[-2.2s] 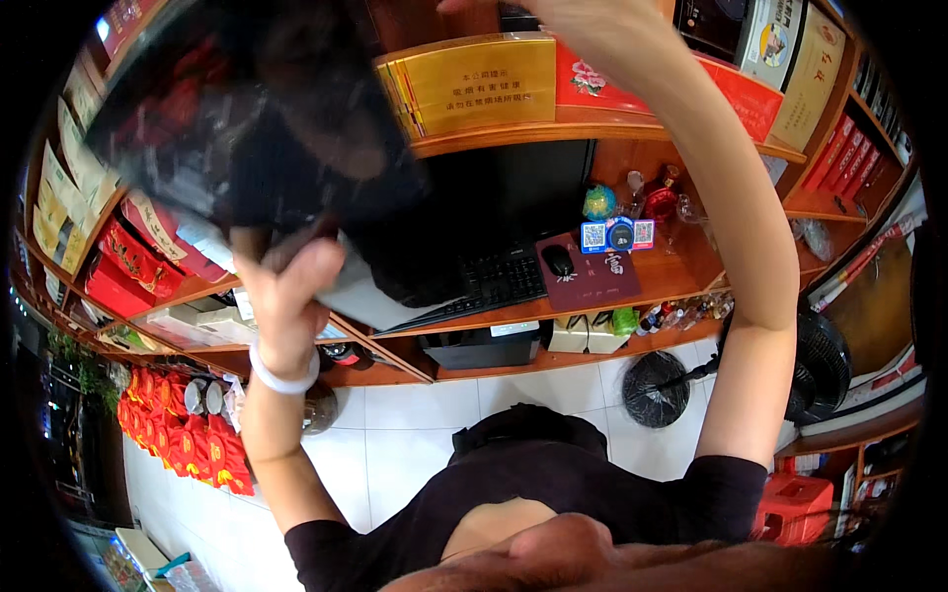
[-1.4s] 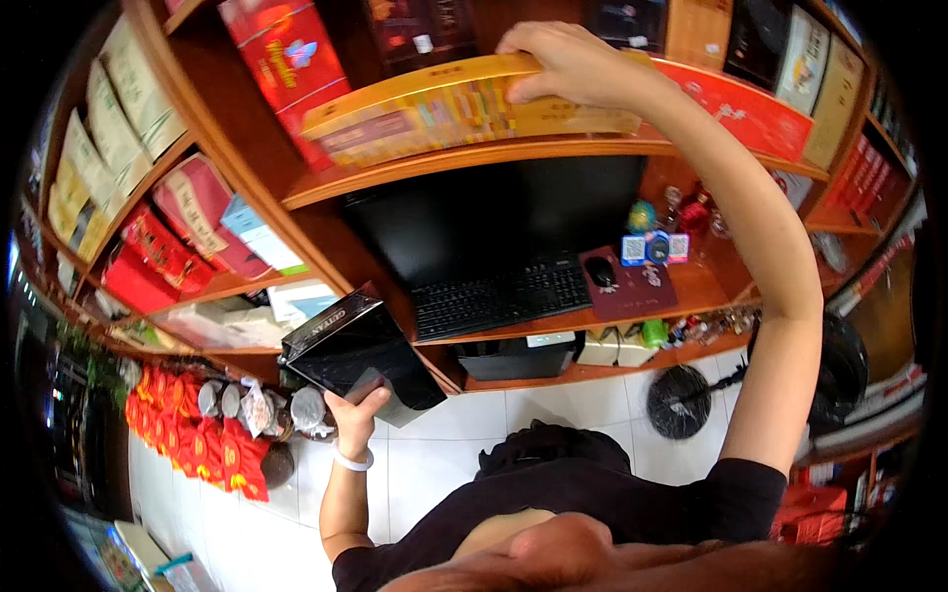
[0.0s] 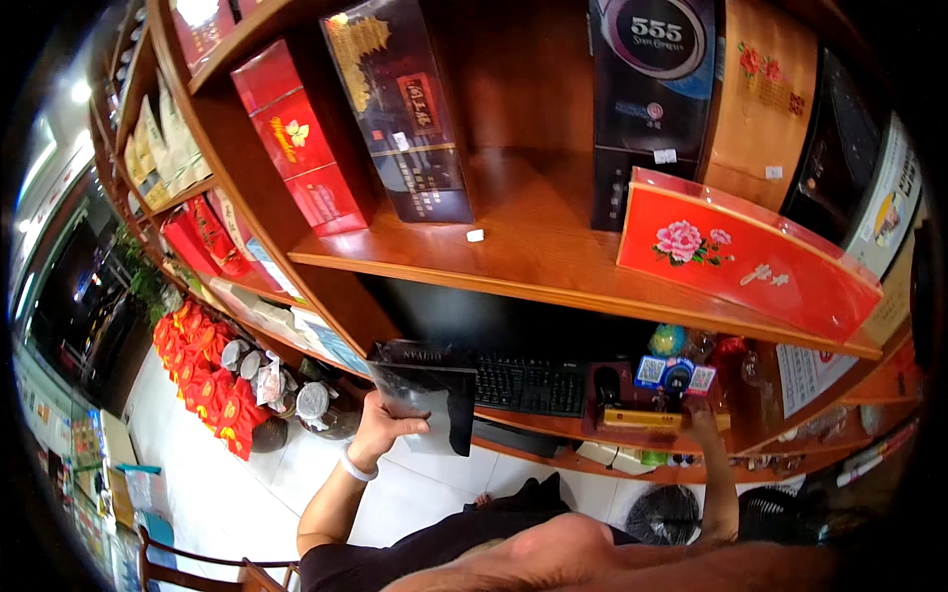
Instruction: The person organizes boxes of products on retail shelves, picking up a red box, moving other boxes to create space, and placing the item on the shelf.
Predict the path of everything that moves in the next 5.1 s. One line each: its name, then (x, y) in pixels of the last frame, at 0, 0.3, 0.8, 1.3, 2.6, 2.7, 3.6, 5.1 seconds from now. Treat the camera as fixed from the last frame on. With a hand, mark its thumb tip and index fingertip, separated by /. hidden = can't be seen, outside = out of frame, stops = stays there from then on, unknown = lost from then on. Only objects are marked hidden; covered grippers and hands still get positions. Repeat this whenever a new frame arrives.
black starry cigarette carton: (425, 397) (403, 384) (377, 359) (355, 330) (414, 213) (416, 213) (408, 222) (411, 225)
long gold cigarette carton: (662, 420) (663, 423) (625, 438) stops
small white price sticker: (476, 235) (476, 235) (476, 235) (489, 227) (457, 24) (455, 22) outside hidden
left hand: (429, 429)/(422, 417) (400, 409)/(394, 403) (360, 369)/(367, 358) (331, 330)/(349, 311) (402, 178)/(404, 193) (403, 179)/(405, 193) (399, 161)/(415, 161) (403, 163)/(421, 166)
right hand: (680, 431)/(686, 406) (677, 429)/(688, 404) (544, 380)/(542, 364) (495, 238)/(497, 231) (464, 24)/(464, 24) (462, 23)/(463, 22) outside outside

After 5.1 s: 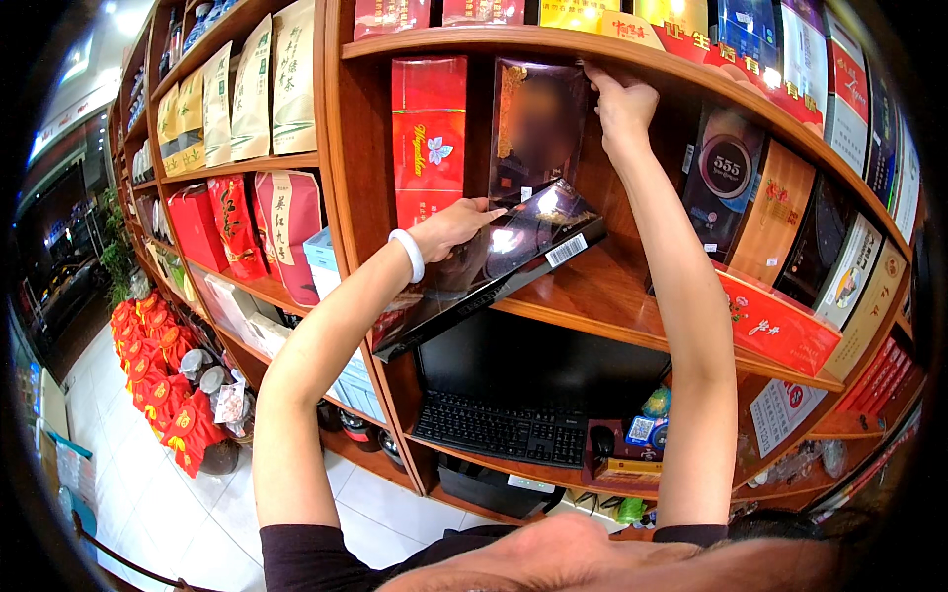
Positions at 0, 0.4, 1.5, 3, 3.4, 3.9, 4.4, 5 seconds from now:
black starry cigarette carton: (493, 268) (491, 267) (499, 271) (566, 233) (623, 187) (624, 188) (613, 190) (608, 186)
left hand: (503, 212)/(511, 218) (502, 211)/(511, 216) (500, 212)/(496, 216) (508, 163)/(533, 185) (590, 221)/(592, 200) (598, 215)/(592, 194) (584, 270)/(566, 219) (564, 258)/(544, 199)
right hand: (587, 67)/(593, 71) (581, 63)/(583, 66) (576, 64)/(577, 66) (563, 312)/(582, 272) (654, 228)/(662, 194) (617, 268)/(653, 230) (609, 253)/(638, 222) (608, 254)/(641, 225)

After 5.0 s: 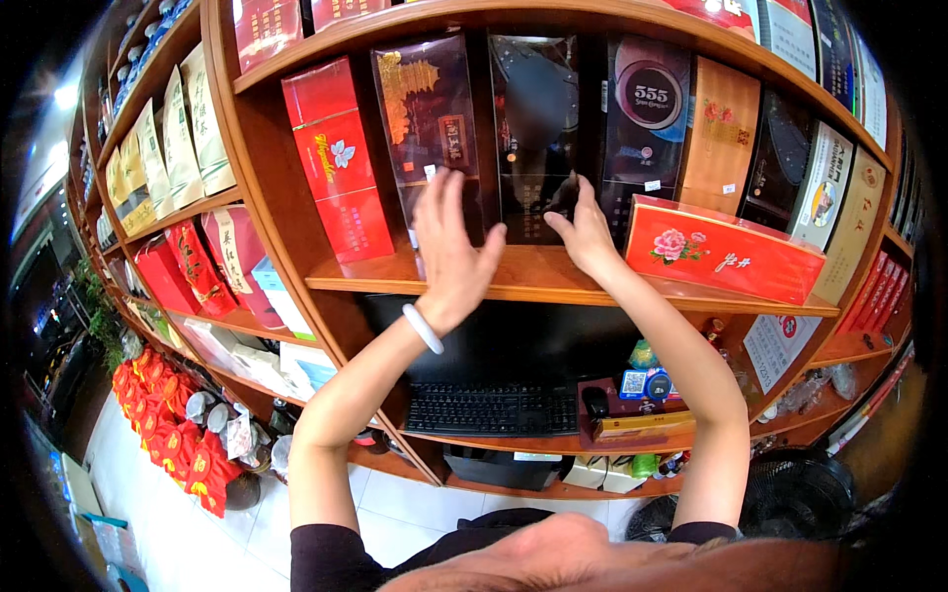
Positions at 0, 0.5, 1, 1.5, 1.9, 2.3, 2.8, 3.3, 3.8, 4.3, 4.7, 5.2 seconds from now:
left hand: (495, 230)/(455, 175) (479, 204)/(406, 147) (480, 202)/(402, 148) (481, 201)/(401, 148) (481, 202)/(404, 149) (480, 202)/(404, 148) (482, 204)/(411, 149) (525, 247)/(517, 200) (536, 259)/(532, 233) (533, 260)/(523, 248) (538, 261)/(526, 256) (539, 262)/(526, 257)
right hand: (549, 215)/(581, 177) (551, 219)/(580, 183) (554, 220)/(579, 186) (556, 219)/(578, 188) (567, 217)/(577, 190) (565, 215)/(576, 188) (563, 218)/(572, 190) (563, 217)/(591, 172) (634, 145)/(677, 117) (627, 148)/(682, 112) (614, 144)/(680, 104) (615, 140)/(680, 99)

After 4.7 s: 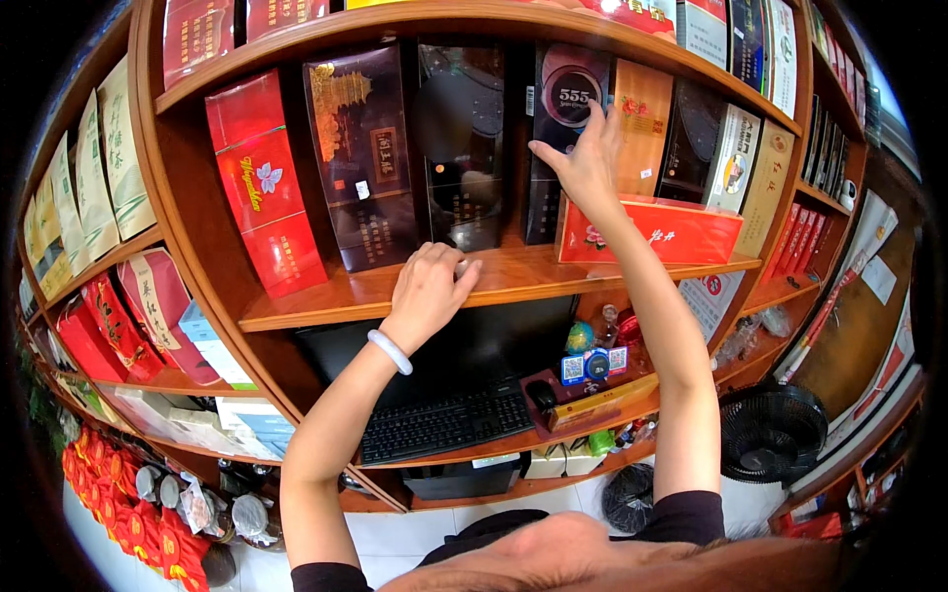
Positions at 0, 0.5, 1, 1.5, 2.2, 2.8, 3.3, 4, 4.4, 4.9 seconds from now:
left hand: (476, 266)/(461, 263) (477, 267)/(462, 264) (477, 267)/(461, 264) (475, 266)/(457, 264) (472, 265)/(452, 261) (473, 269)/(454, 263) (471, 267)/(450, 263) (398, 222)/(335, 172) (387, 228)/(327, 174) unknown
right hand: (536, 146)/(598, 102) (534, 141)/(597, 97) (524, 141)/(587, 97) (531, 139)/(591, 99) (493, 248)/(503, 236) (495, 246)/(504, 237) (495, 245)/(507, 238) (490, 252)/(502, 245) (476, 255)/(489, 248) (482, 257)/(495, 247)

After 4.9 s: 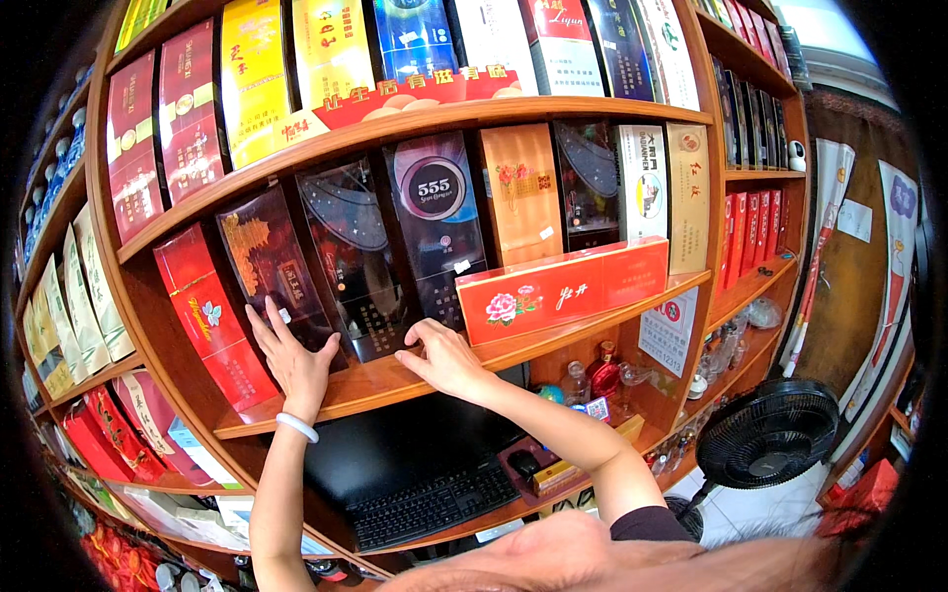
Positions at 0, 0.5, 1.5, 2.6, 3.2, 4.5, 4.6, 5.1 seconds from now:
right hand: (401, 355)/(415, 343) (400, 355)/(414, 344) (401, 355)/(416, 343) (401, 356)/(415, 343) (400, 355)/(415, 346) (524, 210)/(565, 175) (517, 208)/(563, 167) (508, 212)/(557, 169)

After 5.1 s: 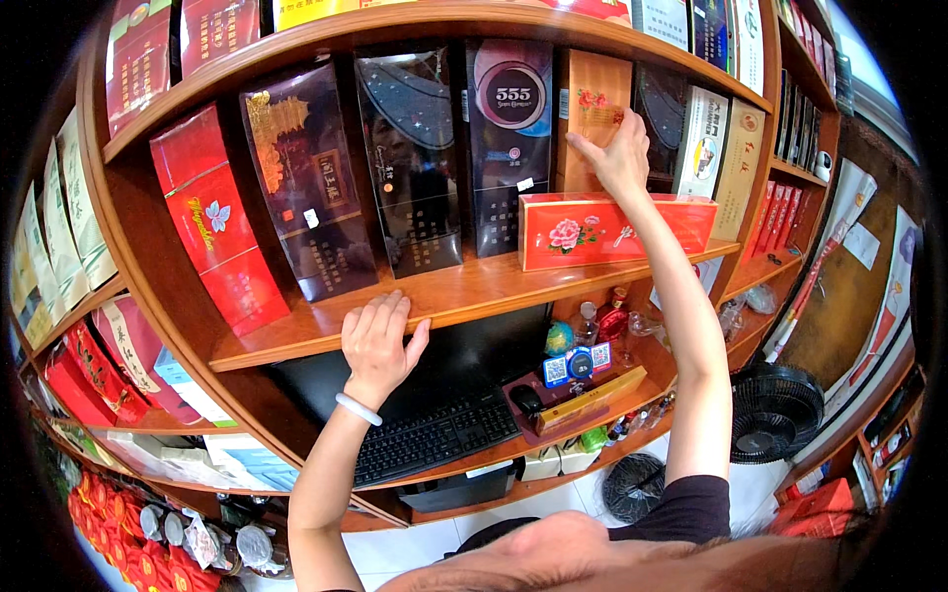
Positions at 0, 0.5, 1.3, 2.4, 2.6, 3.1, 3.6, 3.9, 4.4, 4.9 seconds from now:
right hand: (571, 139)/(626, 109) (563, 142)/(620, 104) (558, 144)/(617, 103) (571, 138)/(616, 109) (561, 163)/(576, 152) (544, 187)/(556, 180) (543, 186)/(553, 187) (544, 187)/(553, 189) (547, 181)/(558, 184) (572, 162)/(626, 121)

